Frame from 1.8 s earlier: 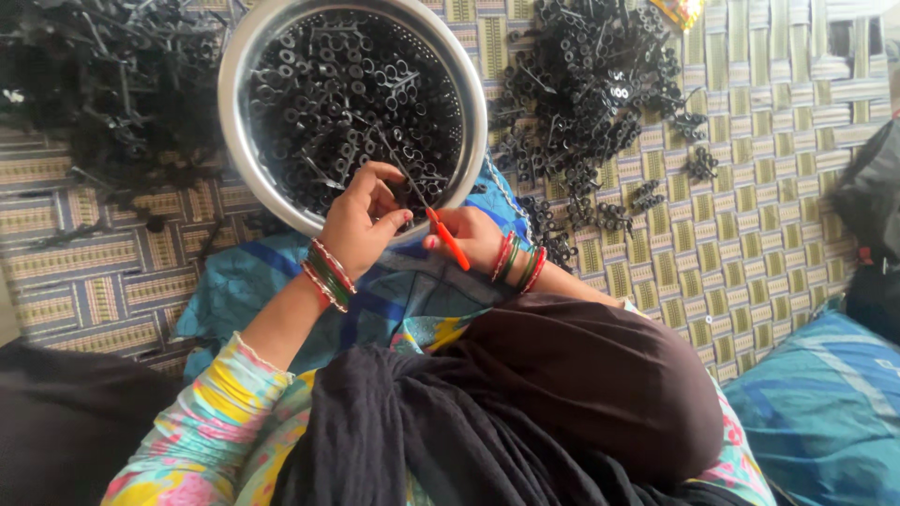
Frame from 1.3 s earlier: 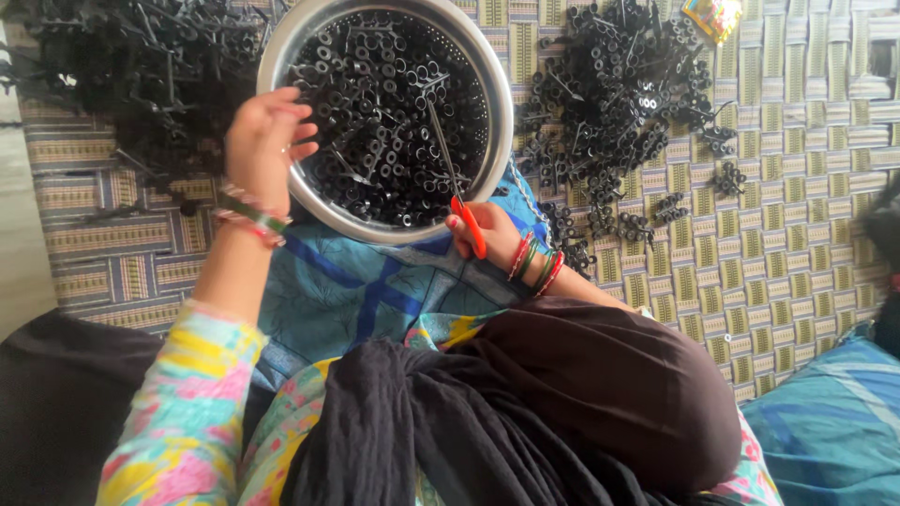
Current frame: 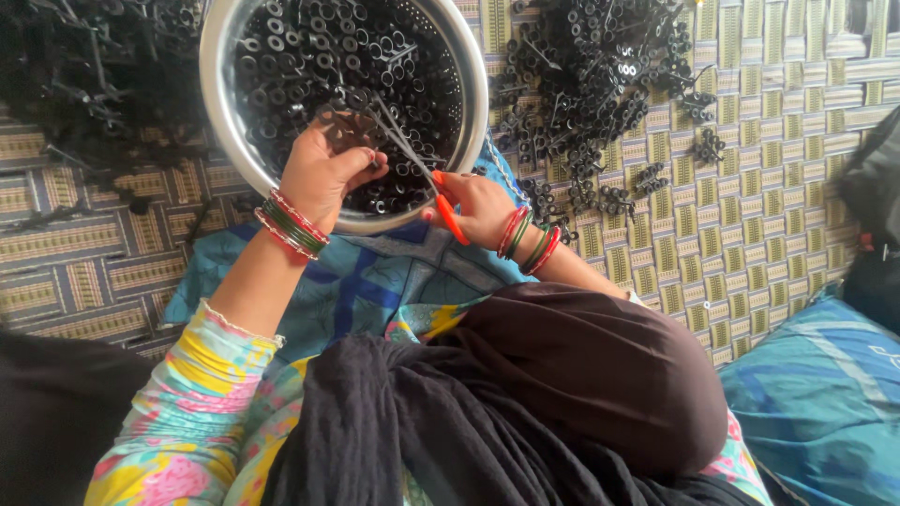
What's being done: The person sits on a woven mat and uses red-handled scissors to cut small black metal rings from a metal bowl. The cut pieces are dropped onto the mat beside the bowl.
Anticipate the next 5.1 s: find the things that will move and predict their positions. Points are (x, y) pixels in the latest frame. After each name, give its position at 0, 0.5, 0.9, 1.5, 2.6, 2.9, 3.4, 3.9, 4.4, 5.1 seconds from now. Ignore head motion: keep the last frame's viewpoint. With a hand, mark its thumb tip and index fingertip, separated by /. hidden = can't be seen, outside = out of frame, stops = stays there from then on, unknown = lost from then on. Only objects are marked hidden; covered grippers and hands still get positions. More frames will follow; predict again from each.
red-handled scissors: (427, 179) (418, 185) (419, 183) (435, 160) (418, 180) (425, 187) (440, 161) (445, 161) (475, 132) (418, 170)
black sprig of rings: (352, 131) (358, 143) (368, 158) (364, 136) (383, 152) (401, 167) hidden hidden hidden hidden
black sprig of rings: hidden hidden hidden hidden hidden hidden hidden (279, 98) (415, 158) (364, 133)
left hand: (372, 146)/(367, 122) (389, 160)/(377, 143) (397, 176)/(385, 154) (371, 154)/(370, 132) (395, 163)/(389, 155) (404, 177)/(396, 161) (162, 51)/outside (288, 93)/(275, 81) (425, 170)/(427, 163) (394, 153)/(385, 131)
right hand: (419, 215)/(436, 189) (414, 224)/(445, 211) (416, 221)/(446, 210) (426, 190)/(436, 206) (422, 223)/(444, 220) (421, 221)/(439, 224) (430, 192)/(440, 209) (422, 200)/(427, 196) (432, 182)/(431, 183) (414, 213)/(442, 199)

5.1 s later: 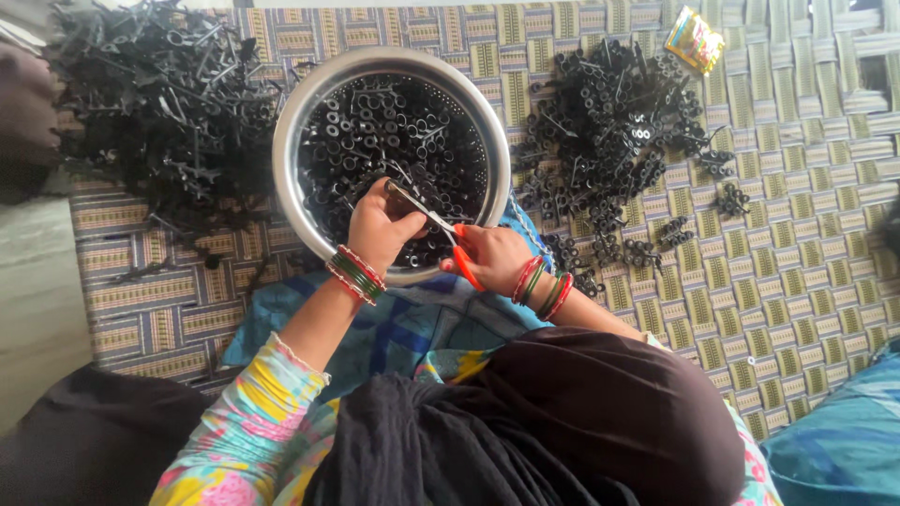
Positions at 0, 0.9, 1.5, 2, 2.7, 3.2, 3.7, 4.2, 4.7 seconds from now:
black sprig of rings: (401, 198) (407, 226) (382, 195) (393, 206) (265, 139) hidden hidden hidden hidden
black sprig of rings: hidden hidden hidden hidden hidden (358, 173) (368, 177) (390, 213) (398, 222)
left hand: (425, 214)/(417, 196) (422, 243)/(420, 225) (389, 206)/(384, 199) (405, 223)/(397, 216) (258, 147)/(250, 139) (368, 175)/(356, 167) (370, 190)/(362, 178) (413, 226)/(405, 211) (416, 239)/(409, 219)
right hand: (442, 264)/(467, 252) (441, 272)/(465, 263) (440, 279)/(463, 268) (439, 278)/(462, 272) (445, 259)/(455, 271) (451, 253)/(457, 264) (443, 260)/(454, 261) (438, 276)/(458, 256) (436, 271)/(464, 264)

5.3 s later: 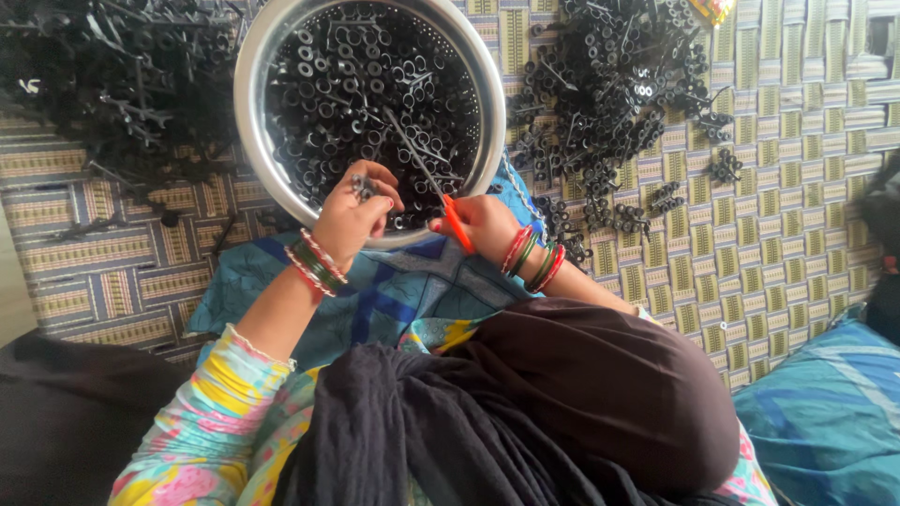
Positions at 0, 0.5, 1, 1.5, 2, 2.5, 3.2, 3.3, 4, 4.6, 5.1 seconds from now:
red-handled scissors: (437, 190) (425, 208) (424, 214) (437, 186) (451, 172) (478, 160) (432, 202) (432, 202) (429, 206) (441, 193) (430, 210)
black sprig of rings: (366, 187) (379, 173) (377, 176) hidden hidden hidden hidden hidden hidden hidden hidden
black sprig of rings: hidden hidden hidden hidden (368, 171) (421, 208) (371, 171) (381, 176) (386, 188) (373, 181) (386, 172)
left hand: (387, 203)/(391, 185) (386, 187)/(376, 177) (383, 186)/(370, 177) (380, 151)/(365, 130) (356, 171)/(364, 162) (400, 216)/(416, 189) (392, 181)/(381, 166) (403, 192)/(395, 173) (408, 205)/(402, 182) (386, 196)/(384, 174) (390, 188)/(380, 180)
right hand: (435, 226)/(458, 233) (430, 251)/(447, 231) (428, 251)/(448, 242) (436, 222)/(446, 234) (438, 214)/(444, 222) (442, 206)/(446, 210) (434, 243)/(451, 217) (433, 239)/(447, 211) (437, 230)/(448, 227) (438, 224)/(457, 239) (434, 250)/(448, 229)

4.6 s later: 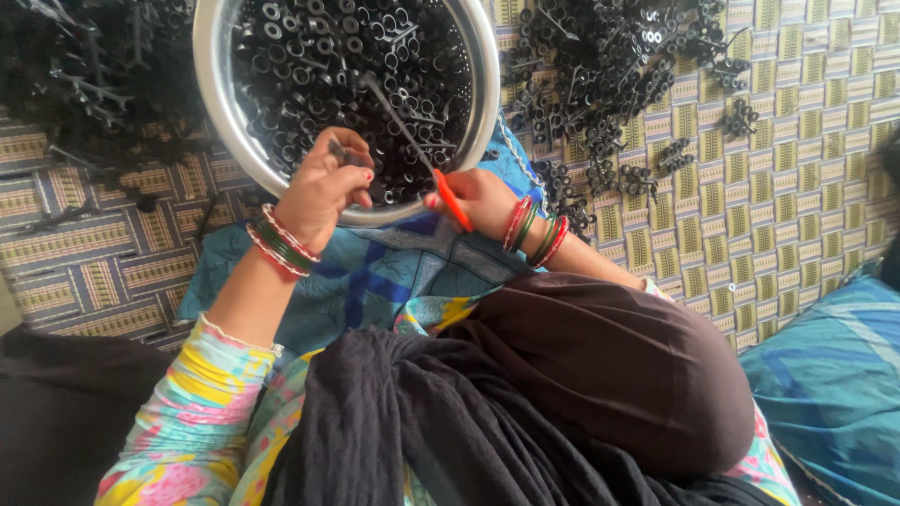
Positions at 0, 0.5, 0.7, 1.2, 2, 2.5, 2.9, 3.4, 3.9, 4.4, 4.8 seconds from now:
red-handled scissors: (429, 164) (416, 185) (418, 188) (415, 181) (430, 168) (440, 161) (448, 152) (445, 137) (420, 175) (413, 185) (418, 186)
black sprig of rings: (350, 156) (364, 146) (369, 156) (390, 167) hidden hidden hidden hidden hidden hidden hidden
black sprig of rings: hidden hidden hidden hidden hidden hidden (365, 122) (396, 164) (324, 136) (351, 161) (365, 174)
left hand: (366, 172)/(362, 148) (370, 163)/(358, 154) (378, 163)/(364, 155) (393, 179)/(382, 164) (285, 134)/(273, 111) (335, 1)/outside (357, 117)/(361, 97) (413, 173)/(406, 158) (352, 143)/(337, 120) (380, 171)/(364, 155) (395, 184)/(384, 161)
right hand: (427, 200)/(449, 214) (422, 230)/(437, 204) (425, 232)/(443, 208) (424, 228)/(442, 216) (427, 207)/(445, 222) (438, 192)/(456, 219) (439, 192)/(450, 208) (415, 189)/(413, 180) (427, 222)/(456, 199) (419, 233)/(436, 202) (421, 231)/(439, 205)

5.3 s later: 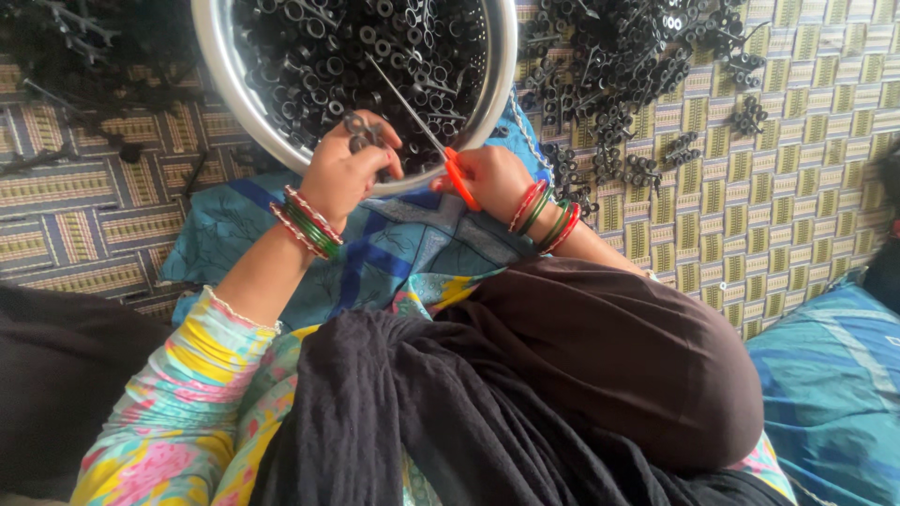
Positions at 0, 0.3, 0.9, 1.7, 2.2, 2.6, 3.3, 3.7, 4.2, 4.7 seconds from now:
red-handled scissors: (439, 145) (438, 140) (428, 158) (429, 151) (431, 154) (438, 147) (452, 121) (440, 135) (441, 133) (437, 145)
black sprig of rings: (363, 132) (364, 90) (383, 121) (402, 141) outside hidden hidden hidden hidden hidden
black sprig of rings: hidden hidden hidden hidden hidden hidden (377, 96) (399, 78) (360, 62) (376, 99)
left hand: (391, 152)/(395, 140) (368, 110)/(361, 96) (398, 130)/(380, 122) (408, 160)/(399, 133) outside unknown
right hand: (437, 187)/(461, 187) (436, 189)/(450, 165) (433, 207)/(440, 172) (433, 202)/(453, 190) (431, 197)/(451, 194) (436, 188)/(451, 190) (438, 162)/(455, 176) (436, 177)/(459, 182) (437, 181)/(462, 160) (432, 184)/(458, 170)

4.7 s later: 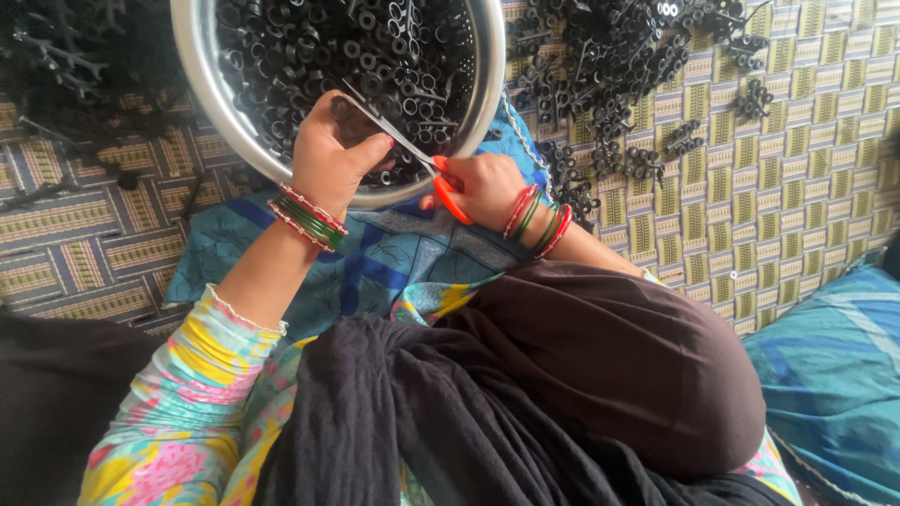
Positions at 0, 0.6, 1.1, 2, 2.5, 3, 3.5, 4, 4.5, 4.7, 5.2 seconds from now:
red-handled scissors: (425, 159) (424, 152) (430, 147) (419, 164) (419, 164) (421, 161) (427, 151) (479, 121) (448, 129) (432, 137) (420, 151)
black sprig of rings: (357, 121) (373, 139) (357, 131) (373, 135) (369, 132) (381, 144) hidden hidden hidden hidden hidden
black sprig of rings: hidden hidden hidden hidden hidden hidden hidden hidden (338, 73) (334, 95) (363, 126)
left hand: (391, 135)/(375, 113) (398, 159)/(394, 130) (367, 143)/(370, 116) (388, 138)/(371, 129) (384, 139)/(370, 127) (394, 152)/(381, 135) (232, 97)/(248, 92) (412, 60)/(367, 18) (358, 63)/(340, 47) (334, 88)/(326, 75) (390, 128)/(373, 109)
right hand: (422, 199)/(448, 182) (422, 199)/(444, 179) (427, 186)/(447, 188) (422, 211)/(440, 190) (421, 207)/(444, 195) (421, 203)/(442, 196) (427, 189)/(438, 193) (446, 173)/(434, 125) (432, 181)/(435, 164) (429, 186)/(440, 168) (420, 200)/(445, 167)

